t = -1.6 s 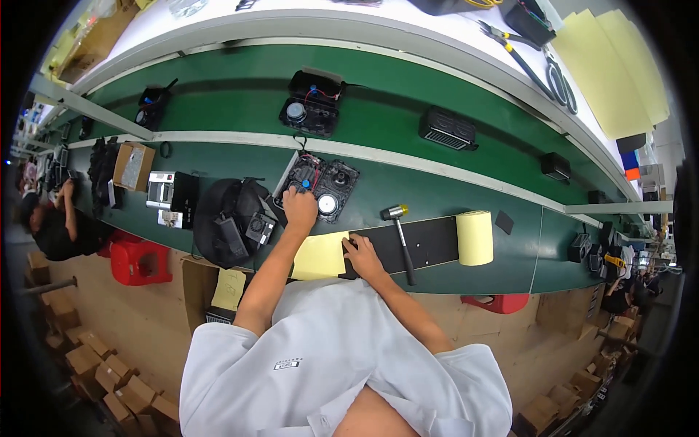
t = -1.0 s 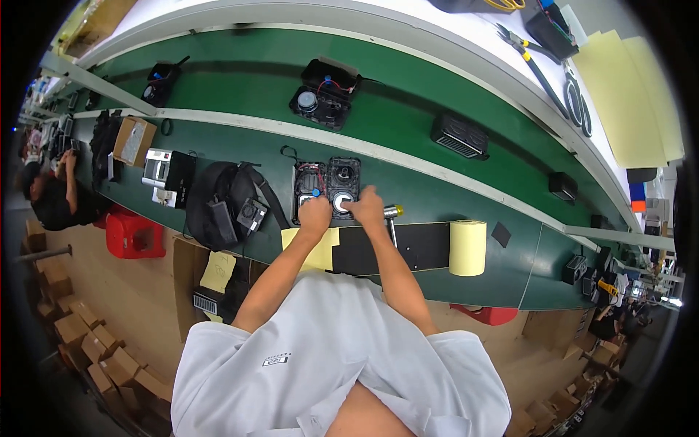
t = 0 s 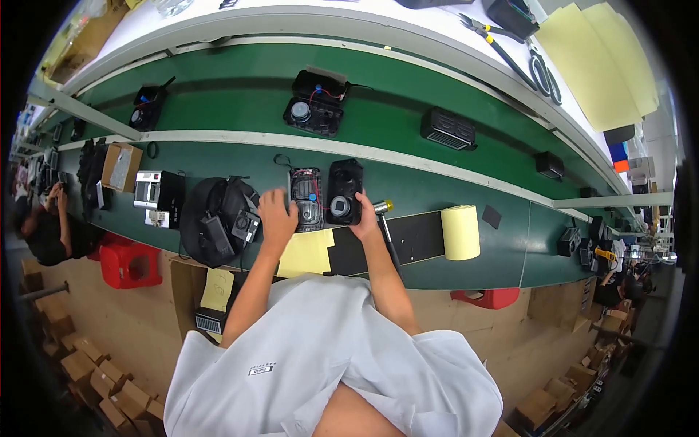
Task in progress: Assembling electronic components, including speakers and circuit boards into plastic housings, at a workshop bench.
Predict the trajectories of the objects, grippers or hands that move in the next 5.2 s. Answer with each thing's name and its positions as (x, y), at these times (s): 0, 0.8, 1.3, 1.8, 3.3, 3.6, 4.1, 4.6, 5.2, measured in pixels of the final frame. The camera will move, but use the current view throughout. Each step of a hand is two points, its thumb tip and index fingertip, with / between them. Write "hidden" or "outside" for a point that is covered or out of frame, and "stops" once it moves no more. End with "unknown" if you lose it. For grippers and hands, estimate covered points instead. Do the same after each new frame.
black plastic speaker housing: (327, 196) (328, 190) (317, 190) (313, 189) (323, 190) stops
left hand: (294, 203)/(282, 189) (309, 195)/(318, 183) (300, 187)/(298, 172) (303, 192)/(293, 179) (309, 191)/(300, 179) (308, 191)/(296, 178) (311, 196)/(294, 176) (293, 184)/(293, 181) (298, 185)/(297, 181)
right hand: (358, 192)/(349, 183) (336, 181)/(346, 160) (322, 194)/(329, 167) (312, 202)/(312, 175) (321, 205)/(324, 179) (320, 205)/(320, 180) (318, 209)/(317, 182) stops

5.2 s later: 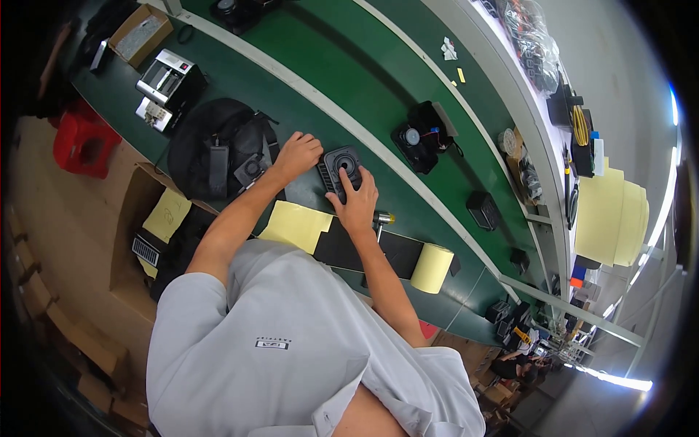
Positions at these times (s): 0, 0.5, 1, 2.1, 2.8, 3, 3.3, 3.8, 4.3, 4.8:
black plastic speaker housing: (341, 174) (352, 181) (347, 191) (336, 205) (322, 198) (322, 200) (327, 188) (325, 195) (315, 190) (420, 112)
left hand: (316, 158)/(317, 152) (330, 160)/(322, 156) (321, 161)/(315, 161) (338, 165)/(328, 165) (330, 155)/(322, 155) (329, 156)/(323, 151) (328, 139)/(319, 145) (326, 156)/(316, 165) (288, 141)/(285, 141) (253, 185)/(257, 181)
right hand: (329, 194)/(343, 168) (367, 167)/(372, 170) (358, 181)/(357, 186) (348, 188)/(345, 195) (325, 190)/(342, 166) (327, 191)/(344, 164) (332, 175)/(339, 160) (327, 182)/(337, 184) (313, 185)/(308, 175) (386, 112)/(400, 97)

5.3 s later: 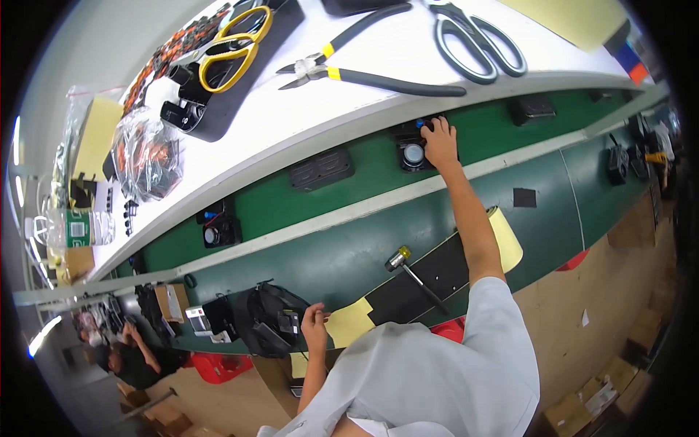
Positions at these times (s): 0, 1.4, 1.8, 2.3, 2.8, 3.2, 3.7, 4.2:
black plastic speaker housing: (422, 144) (329, 279) (325, 285) stops
small black foam pad: hidden hidden hidden hidden hidden (374, 299) (358, 281) (350, 283)
left hand: (317, 311)/(321, 307) (309, 305)/(305, 300) (315, 224)/(309, 209) (320, 191)/(310, 166) (364, 327)/(362, 330) (360, 313)/(359, 318) (360, 315)/(363, 323) (363, 299)/(359, 297)
right hand: (425, 140)/(424, 130) (328, 280)/(322, 282) (409, 274)/(408, 265) (423, 296)/(426, 285) (387, 315)/(371, 304) (388, 310)/(379, 299) (355, 286)/(359, 274) (382, 269)/(386, 263)

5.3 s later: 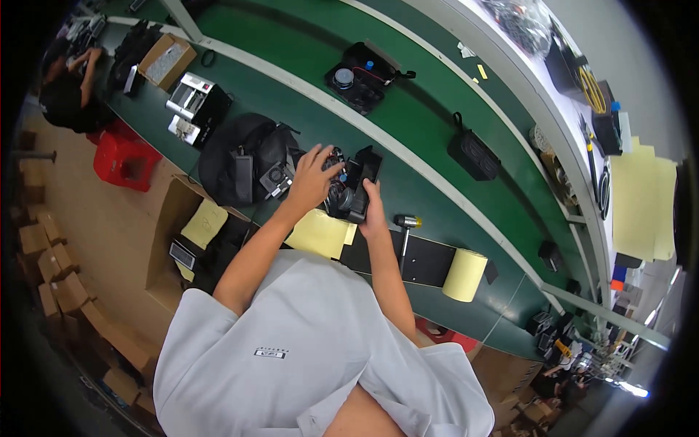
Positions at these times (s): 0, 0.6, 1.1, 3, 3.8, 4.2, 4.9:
black plastic speaker housing: (349, 186) (356, 178) (343, 178) (345, 178) (351, 178) (382, 198) (359, 206)
left hand: (327, 178)/(336, 163) (330, 186)/(340, 180) (324, 178)/(316, 158) (325, 170)/(322, 154) (330, 165)/(329, 165) (362, 171)/(351, 168) (342, 177)/(335, 178)
right hand: (369, 180)/(365, 173) (348, 175)/(377, 156) (331, 183)/(363, 154) (330, 195)/(359, 157) (334, 177)/(339, 147) (406, 180)/(411, 187) (395, 194)/(394, 194)

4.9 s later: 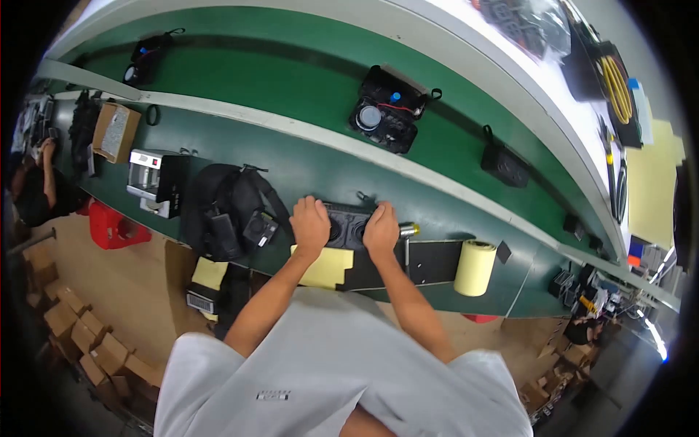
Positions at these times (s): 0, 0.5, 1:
black plastic speaker housing: (347, 226) (343, 222) (324, 212)
left hand: (320, 204)/(315, 206) (315, 215)/(304, 214) (339, 178)/(333, 164)
right hand: (379, 205)/(379, 203) (388, 225)/(388, 223) (389, 243)/(393, 240)

